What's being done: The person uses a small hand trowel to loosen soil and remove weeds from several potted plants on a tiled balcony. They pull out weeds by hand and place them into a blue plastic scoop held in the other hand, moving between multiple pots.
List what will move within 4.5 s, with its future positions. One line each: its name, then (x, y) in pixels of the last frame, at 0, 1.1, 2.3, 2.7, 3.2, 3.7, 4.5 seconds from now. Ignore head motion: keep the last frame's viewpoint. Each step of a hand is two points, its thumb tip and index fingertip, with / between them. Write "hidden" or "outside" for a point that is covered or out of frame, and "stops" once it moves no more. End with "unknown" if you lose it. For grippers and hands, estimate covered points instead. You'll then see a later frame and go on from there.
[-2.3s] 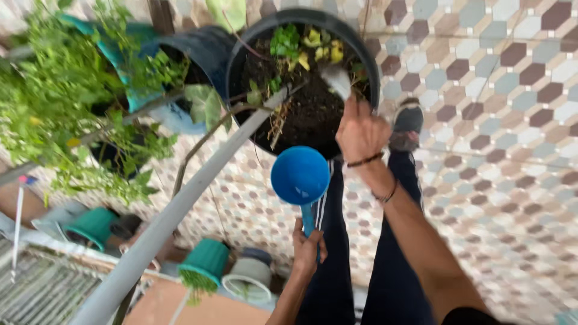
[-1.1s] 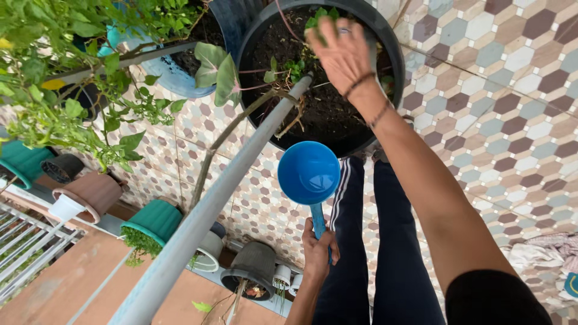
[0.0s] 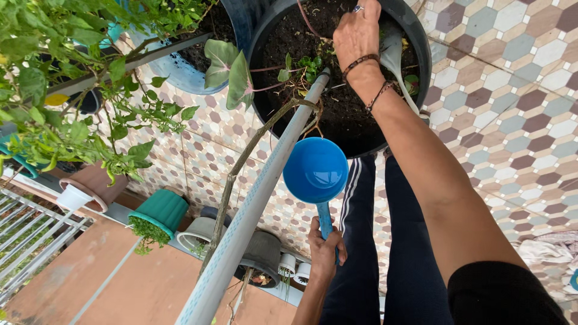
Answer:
blue plastic scoop: (315, 172) (316, 173) (306, 180) (302, 178) (299, 176) (278, 161) (274, 157)
green leafy sprig: hidden hidden (370, 147) (374, 149) (372, 151) (374, 151) (358, 163)
left hand: (340, 232)/(333, 224) (339, 234)/(333, 226) (337, 230)/(331, 227) (334, 227)/(328, 226) (332, 224)/(326, 222) (307, 206)/(301, 204) (298, 198)/(278, 189)
right hand: (354, 31)/(358, 26) (366, 41)/(366, 63) (370, 148)/(376, 144) (373, 151)/(378, 150) (375, 153)/(378, 153) (373, 150)/(379, 150) (362, 154)/(360, 153)

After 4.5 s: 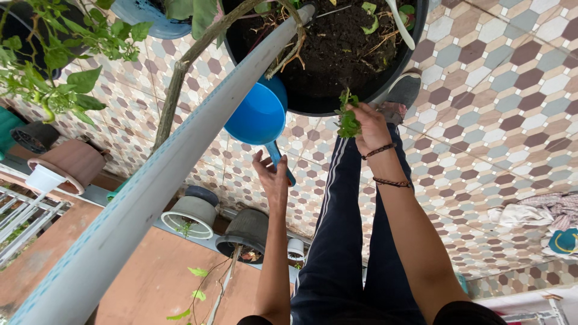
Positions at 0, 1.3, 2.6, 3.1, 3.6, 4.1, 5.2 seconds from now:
green leafy sprig: (348, 116) (320, 121) (321, 122) (305, 165) (313, 137) (298, 174) (251, 157)
left hand: (284, 158)/(262, 151) (321, 116)/(311, 100) (322, 126)/(316, 124) (314, 159)/(310, 157) (310, 141)/(309, 139) (306, 167)/(307, 164) (225, 154)/(228, 144)
right hand: (352, 107)/(349, 106) (338, 121)/(350, 106) (335, 121)/(336, 117) (316, 165)/(319, 156) (321, 146)/(326, 140) (305, 182)/(309, 173) (300, 143)/(304, 116)

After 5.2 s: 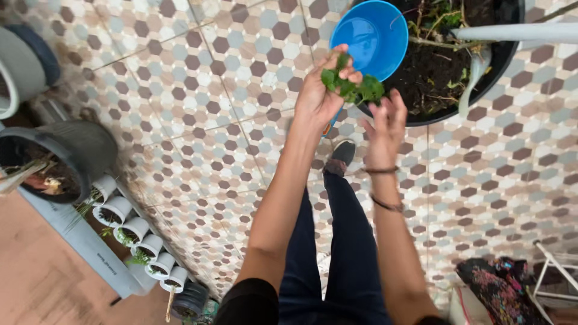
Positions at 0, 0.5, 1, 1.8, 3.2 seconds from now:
green leafy sprig: (350, 84) (294, 60) (272, 29) (391, 80) (318, 37)
left hand: (330, 55)/(341, 51) (285, 34)/(306, 28) outside (366, 81)/(371, 73) outside/(345, 16)
right hand: (383, 114)/(397, 98) (370, 92)/(381, 84) (362, 73)/(369, 55) (383, 73)/(395, 62) (372, 54)/(375, 52)

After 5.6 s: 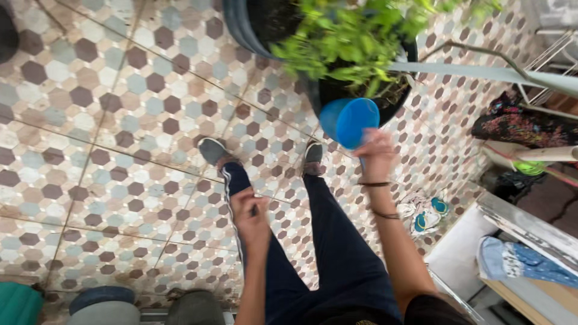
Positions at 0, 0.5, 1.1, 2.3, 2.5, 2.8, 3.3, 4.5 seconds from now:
blue plastic scoop: (350, 124) (341, 121) stops
small grey hand trowel: (405, 69) (393, 53) (389, 44) (402, 55) (397, 29) (377, 12) hidden (399, 67)
left hand: (268, 199)/(261, 202) (364, 156)/(341, 153) (356, 143)/(349, 143) (358, 138)/(343, 136) stops
right hand: (355, 141)/(362, 129) (402, 77)/(407, 68) (406, 59)/(408, 53) (418, 66)/(415, 60) (417, 47)/(416, 40) (394, 19)/(392, 12) (377, 11)/(369, 16) (404, 86)/(407, 75)

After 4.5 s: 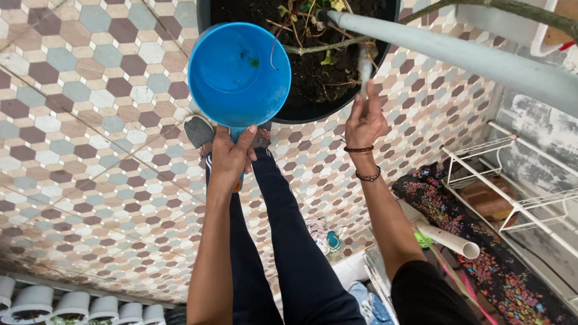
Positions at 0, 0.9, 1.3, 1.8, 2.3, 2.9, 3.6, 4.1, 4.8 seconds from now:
blue plastic scoop: (239, 77) (243, 79) (242, 78) (240, 74) (208, 91) (171, 124) (168, 136) (170, 139) (194, 130)
small grey hand trowel: (365, 67) outside (383, 18) (380, 62) (357, 74) (313, 108) (301, 84) (265, 74) (270, 36)
left hand: (254, 125)/(242, 116) (256, 125)/(241, 111) (255, 126)/(244, 116) (255, 124)/(243, 117) (231, 142)/(226, 138) (202, 168)/(205, 166) (197, 180)/(200, 178) (197, 181)/(201, 176) (214, 186)/(216, 178)
right hand: (358, 95)/(368, 81) (400, 29)/(407, 17) (395, 40)/(400, 34) (374, 83)/(381, 71) (352, 105)/(363, 92) (326, 130)/(329, 127) (311, 98)/(308, 101) (285, 77)/(281, 84) (288, 56)/(281, 59)

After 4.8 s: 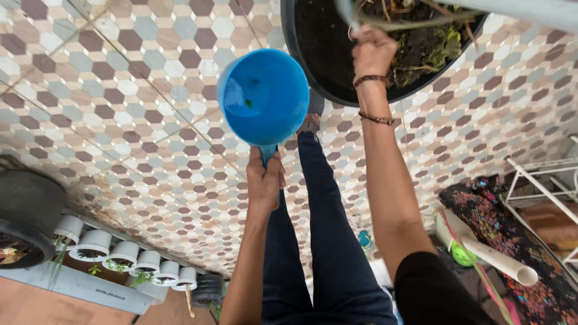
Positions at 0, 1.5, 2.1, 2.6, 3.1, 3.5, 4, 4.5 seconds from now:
blue plastic scoop: (264, 98) (246, 115) (254, 112) (256, 111) (268, 114) (264, 116) (267, 115) (292, 102)
small grey hand trowel: (346, 11) (351, 33) (336, 62) (386, 56) (343, 87) (367, 48) (376, 72) (511, 33)
left hand: (276, 155)/(277, 148) (263, 164)/(264, 158) (267, 163)/(268, 155) (270, 162)/(271, 154) (279, 164)/(280, 159) (276, 165)/(278, 161) (279, 165)/(280, 159) (301, 150)/(302, 147)
right hand: (361, 33)/(354, 35) (363, 56)/(356, 62) (353, 72)/(354, 74) (398, 81)/(387, 92) (361, 88)/(361, 97) (380, 63)/(378, 71) (402, 91)/(394, 104) (518, 49)/(518, 58)

